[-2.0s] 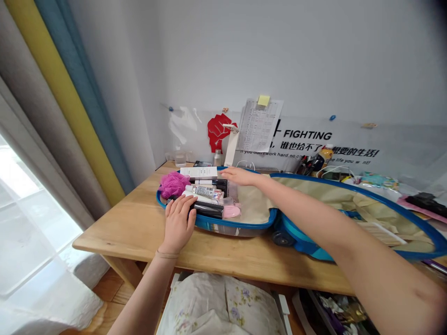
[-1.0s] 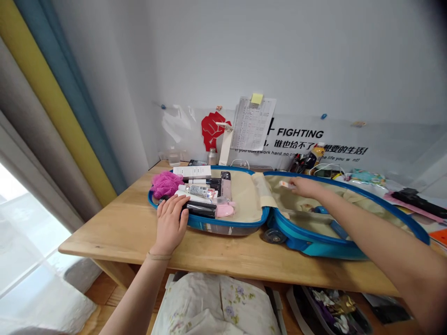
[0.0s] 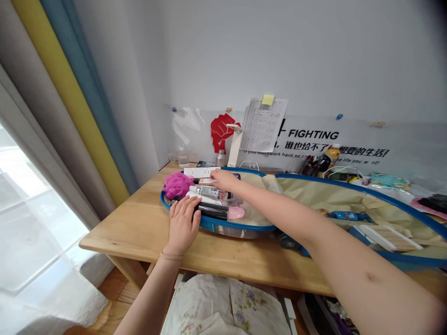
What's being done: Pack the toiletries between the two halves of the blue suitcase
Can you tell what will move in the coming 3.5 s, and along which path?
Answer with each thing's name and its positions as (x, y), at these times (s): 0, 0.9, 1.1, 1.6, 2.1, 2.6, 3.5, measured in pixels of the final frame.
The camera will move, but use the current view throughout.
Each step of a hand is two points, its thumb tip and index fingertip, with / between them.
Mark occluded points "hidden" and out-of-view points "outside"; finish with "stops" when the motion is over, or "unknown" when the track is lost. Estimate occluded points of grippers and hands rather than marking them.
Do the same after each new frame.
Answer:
small blue bottle: (345, 216) (345, 216) (339, 207) (327, 190) (246, 183) (224, 185) (222, 187)
right hand: (213, 183)/(211, 180) (315, 183)/(316, 180) unknown

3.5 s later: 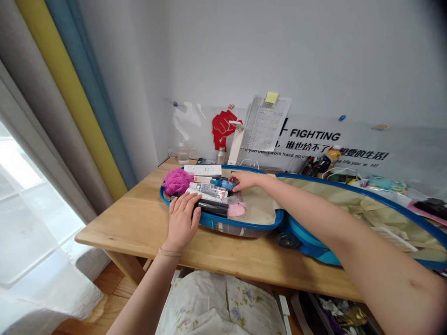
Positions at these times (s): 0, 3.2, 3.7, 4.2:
small blue bottle: (223, 184) (233, 186) stops
tiny brown cosmetic bottle: hidden hidden (252, 188) (241, 194)

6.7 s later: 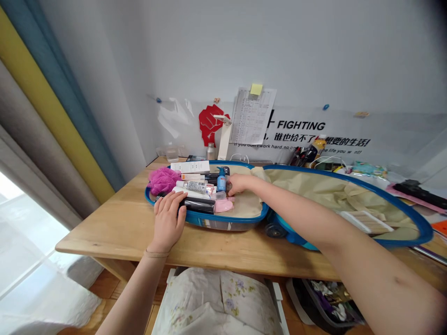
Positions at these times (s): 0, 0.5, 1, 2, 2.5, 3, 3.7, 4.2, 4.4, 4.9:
clear box of cotton swabs: (367, 222) (367, 222) (367, 222) (367, 222) (372, 224) (342, 197) (203, 170) (201, 171) (209, 173) (215, 178)
right hand: (229, 199)/(230, 191) (232, 200)/(228, 190) (229, 192)/(229, 191) (242, 172)/(242, 166) (336, 216)/(339, 212) (332, 196)/(334, 189) (205, 181)/(204, 170) (208, 184)/(204, 175) (210, 180)/(210, 167) (221, 188)/(217, 172)

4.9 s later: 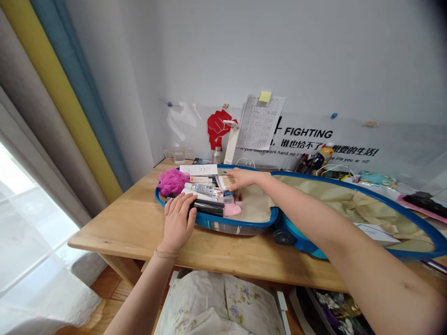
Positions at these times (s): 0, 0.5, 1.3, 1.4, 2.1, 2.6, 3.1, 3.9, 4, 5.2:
white and blue carton: (376, 234) (376, 234) (376, 234) (376, 234) (376, 234) (371, 237) (359, 232) (238, 201) (237, 201) (236, 198)
right hand: (229, 192)/(224, 175) (227, 188)/(224, 173) (219, 186)/(221, 180) (219, 186)/(221, 180) (237, 170)/(237, 168) (330, 214)/(343, 217) (357, 223)/(356, 219) (239, 191)/(224, 194) (237, 194)/(222, 197) (363, 209)/(348, 205)

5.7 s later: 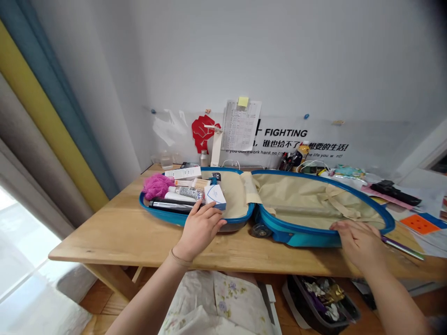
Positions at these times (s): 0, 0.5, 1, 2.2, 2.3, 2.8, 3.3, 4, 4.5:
white and blue carton: (214, 196) (214, 196) (214, 196) (154, 187) (154, 183) (248, 204) (257, 212) (269, 212) (267, 211)
blue suitcase: (257, 206) (242, 205) (205, 201) (194, 201) stops
left hand: (222, 218)/(223, 218) (202, 218)/(202, 220) (152, 215)/(153, 220) (159, 190)/(144, 181) (155, 184)/(139, 175) (246, 209)/(244, 190) (257, 218)/(251, 198) (262, 217)/(262, 222) (199, 172)/(195, 165)
right hand: (334, 222)/(334, 234) (302, 231)/(310, 233) (247, 223)/(256, 225) (294, 215)/(286, 203) stops

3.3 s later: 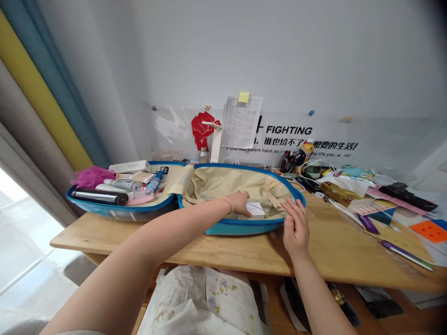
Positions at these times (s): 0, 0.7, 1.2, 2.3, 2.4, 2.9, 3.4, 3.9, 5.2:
white and blue carton: (253, 210) (263, 210) stops
long white box: (129, 167) (129, 167) (129, 167) (178, 144) (208, 149) (234, 199) (232, 203) stops
glossy black cylinder: (101, 196) (101, 196) (101, 196) (101, 196) (101, 196) (101, 196) (101, 196) (101, 196) (113, 192)
left hand: (250, 216)/(247, 196) (256, 215)/(256, 221) (194, 168)/(191, 162) (173, 152)/(178, 136) (198, 161)/(206, 143) (228, 206)/(239, 194) (226, 211)/(236, 198) (228, 213)/(235, 202) (110, 196)/(119, 187)

